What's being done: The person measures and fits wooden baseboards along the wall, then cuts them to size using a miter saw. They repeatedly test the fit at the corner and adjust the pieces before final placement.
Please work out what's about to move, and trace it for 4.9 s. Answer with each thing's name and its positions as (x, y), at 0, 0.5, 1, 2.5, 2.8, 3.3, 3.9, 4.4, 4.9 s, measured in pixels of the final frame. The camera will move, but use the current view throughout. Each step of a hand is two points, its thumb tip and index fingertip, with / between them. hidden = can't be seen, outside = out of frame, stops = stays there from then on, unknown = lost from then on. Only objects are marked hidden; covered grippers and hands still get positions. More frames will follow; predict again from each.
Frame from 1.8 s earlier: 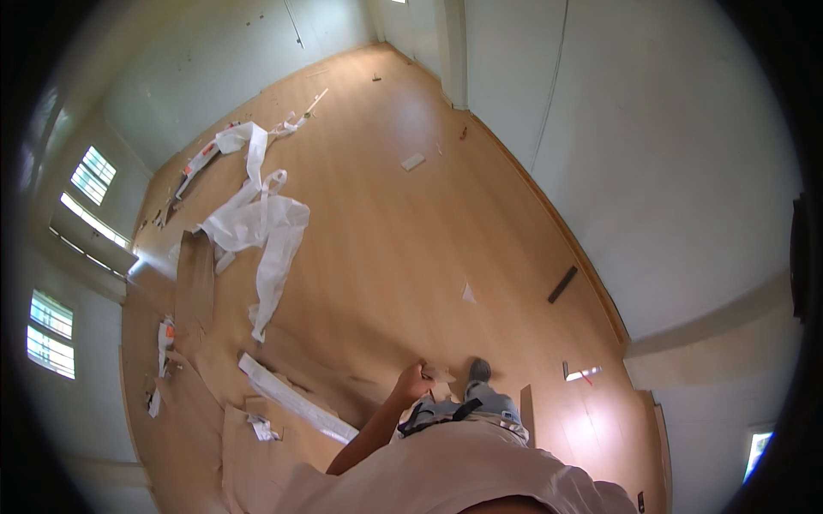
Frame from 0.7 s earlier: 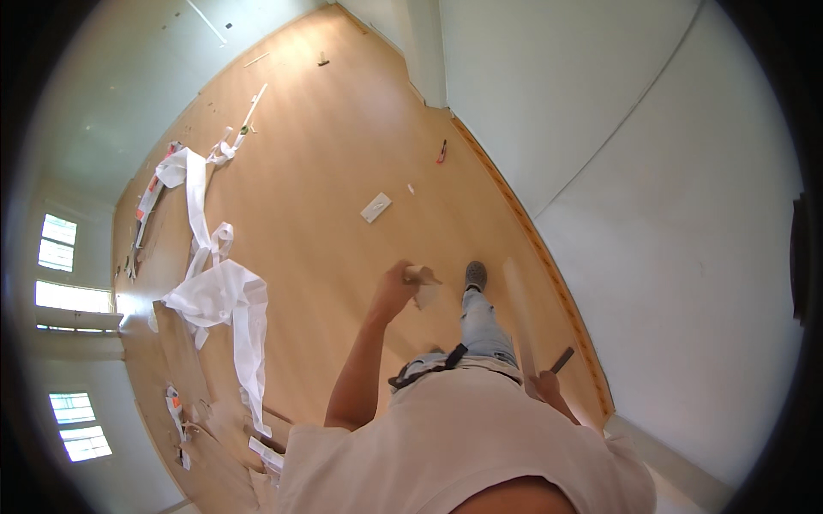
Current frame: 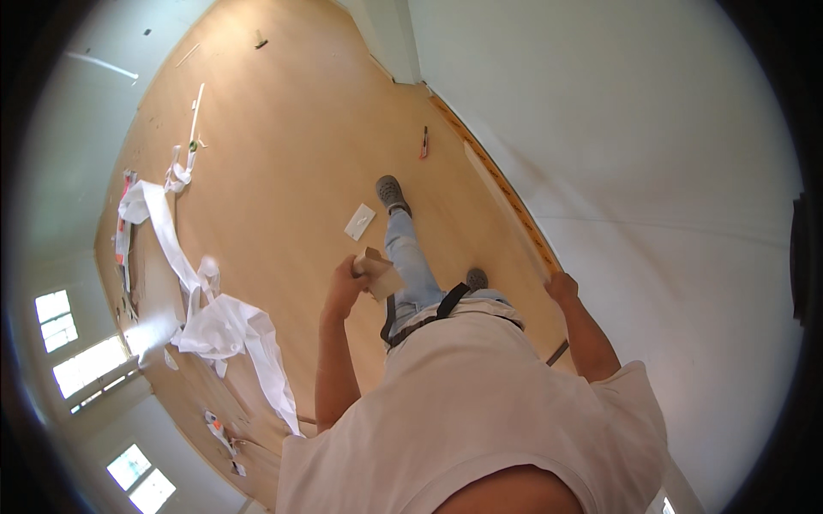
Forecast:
long wooden baseboard: (517, 221) (492, 164) (497, 165) (485, 144) stops
short mitered baseboard piece: (373, 263) (362, 139) (402, 117) (407, 126) stops
tiny mitered baseboard piece: (385, 284) (350, 141) (398, 120) (399, 108) (401, 95) (415, 83) stops
orange printed baseboard strip: (521, 212) (521, 212) (487, 167) (465, 166) stops
left hand: (371, 274)/(369, 263) (351, 143)/(353, 138) (395, 120)/(398, 114) (395, 110)/(395, 109) (402, 96)/(399, 95) (415, 86)/(411, 88) stops
right hand: (546, 281)/(554, 282) (522, 214)/(527, 212) (518, 208)/(522, 207) (505, 178)/(511, 176) (501, 170)/(505, 168) (500, 171)/(505, 170) (500, 172)/(505, 173) (503, 173)/(502, 177) (509, 174)/(505, 174)

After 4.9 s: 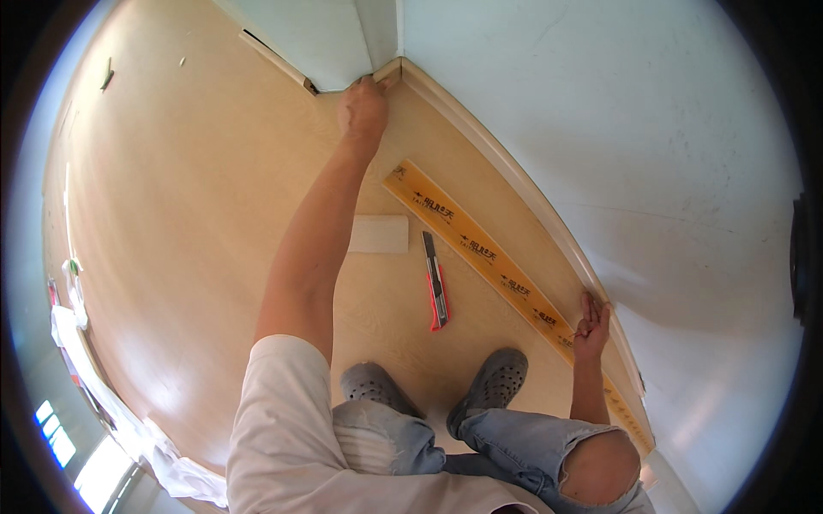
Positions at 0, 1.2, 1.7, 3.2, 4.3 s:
long wooden baseboard: (548, 213) (559, 220) (551, 209) (551, 209) (535, 170)
short mitered baseboard piece: (379, 234) (382, 236) (352, 159) (341, 89) (341, 85)
left hand: (385, 80)/(373, 90) (367, 250)/(371, 211) (333, 152)/(344, 140) (328, 93)/(301, 73) (333, 93)/(299, 70)
right hand: (608, 304)/(597, 298) (609, 298)/(592, 295) (591, 304)/(572, 309) (388, 92)/(390, 77) (384, 93)/(401, 78)

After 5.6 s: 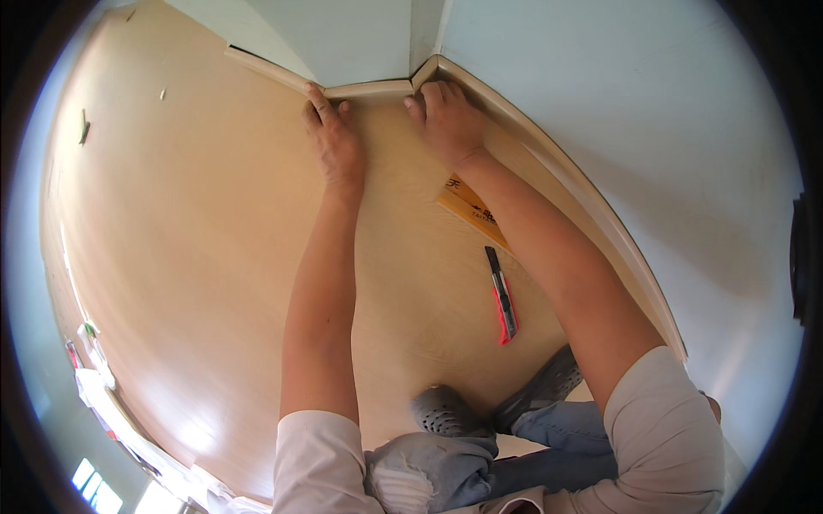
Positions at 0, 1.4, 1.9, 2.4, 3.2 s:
left hand: (346, 105)/(308, 85) (329, 101)/(312, 85) stops

